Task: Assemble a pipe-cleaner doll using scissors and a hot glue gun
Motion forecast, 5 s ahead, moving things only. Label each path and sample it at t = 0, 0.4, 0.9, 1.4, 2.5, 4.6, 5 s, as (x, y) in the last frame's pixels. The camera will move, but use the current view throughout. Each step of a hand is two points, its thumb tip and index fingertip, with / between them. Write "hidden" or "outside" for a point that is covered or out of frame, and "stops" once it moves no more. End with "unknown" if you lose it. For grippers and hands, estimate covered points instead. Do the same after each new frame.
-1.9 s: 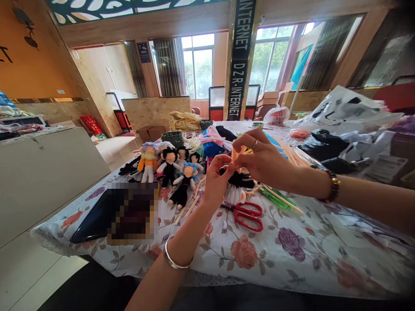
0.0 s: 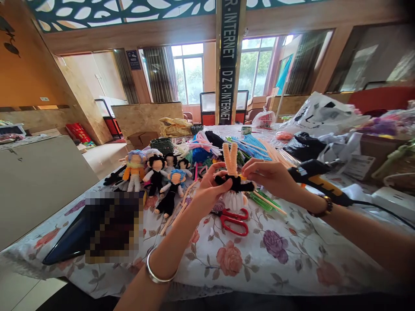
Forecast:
pipe-cleaner doll with black top, white hair and peach legs: (234, 181) (238, 186) (241, 188) (240, 188) (209, 182) (227, 176) (228, 176)
yellow pipe cleaner: (244, 179) (242, 180) (244, 184) (243, 184) (256, 197) (266, 191) (266, 191)
black and orange hot glue gun: (316, 175) (316, 175) (316, 175) (316, 175) (316, 175) (321, 159) (300, 171)
left hand: (236, 180)/(226, 165) (239, 184)/(231, 169) (240, 187)/(237, 172) (240, 188)/(235, 174) (206, 179)/(207, 164) (232, 176)/(228, 173) (231, 175)/(227, 175)
right hand: (245, 176)/(243, 178) (244, 180)/(243, 181) (242, 184)/(243, 182) (241, 185)/(240, 184) (234, 175)/(219, 181) (309, 165)/(302, 165) (286, 181)/(285, 184)

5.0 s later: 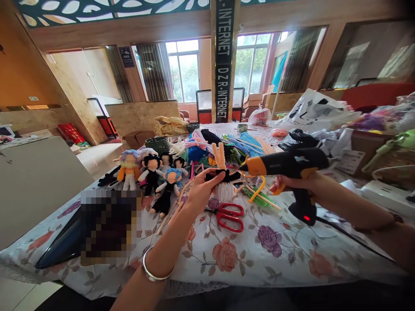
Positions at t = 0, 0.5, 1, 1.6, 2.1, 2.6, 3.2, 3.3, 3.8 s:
black and orange hot glue gun: (290, 168) (284, 173) stops
right hand: (279, 178)/(278, 181) (267, 185)/(268, 187) (267, 186)/(268, 187) (267, 189)/(270, 191) (267, 189)/(272, 193) (268, 190)/(273, 193) (268, 190)/(274, 194) (268, 190)/(274, 194) (267, 188)/(272, 192)

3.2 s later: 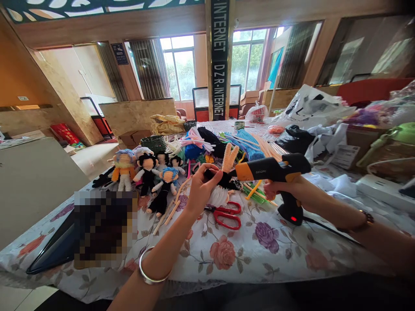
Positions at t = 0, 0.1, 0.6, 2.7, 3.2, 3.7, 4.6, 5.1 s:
pipe-cleaner doll with black top, white hair and peach legs: (225, 178) (225, 178) (224, 178) hidden (208, 171) (208, 168) (225, 176) (229, 179)
yellow pipe cleaner: (256, 186) (256, 186) (256, 186) (256, 186) (256, 186) (250, 180) (238, 170) (238, 175)
black and orange hot glue gun: (277, 172) (277, 172) (277, 172) hidden hidden (309, 169) stops

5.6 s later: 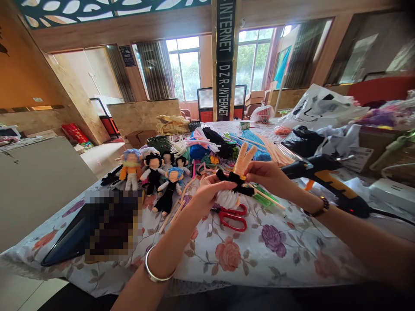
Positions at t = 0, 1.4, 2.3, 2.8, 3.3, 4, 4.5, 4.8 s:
yellow pipe cleaner: (244, 178) (250, 188) (247, 180) (246, 178) (243, 177) hidden hidden hidden
left hand: (238, 184)/(234, 180) (234, 188)/(235, 183) (241, 190)/(232, 162) (230, 183)/(234, 165) (226, 183)/(233, 173) (227, 188)/(244, 182) (222, 190)/(243, 180) (221, 189)/(241, 179)
right hand: (243, 178)/(244, 178) (244, 181)/(246, 150) (246, 172)/(252, 145) (246, 172)/(253, 146) (248, 178)/(263, 155) (251, 182)/(269, 160) (245, 182)/(259, 157) (245, 180)/(257, 155)

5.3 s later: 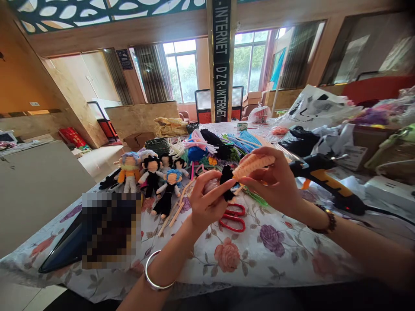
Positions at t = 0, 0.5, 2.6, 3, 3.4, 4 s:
pipe-cleaner doll with black top, white hair and peach legs: (229, 181) (229, 180) (211, 170) (207, 170) (205, 170) (212, 175)
left hand: (221, 191)/(237, 181) (229, 188)/(234, 178) (213, 174)/(208, 164) (210, 170)/(203, 165) (209, 169)/(199, 161) (211, 168)/(202, 164)
right hand: (241, 181)/(253, 155) (240, 181)/(249, 153) (218, 166)/(223, 144) (212, 171)/(218, 148) (211, 169)/(218, 148) (217, 174)/(220, 145)

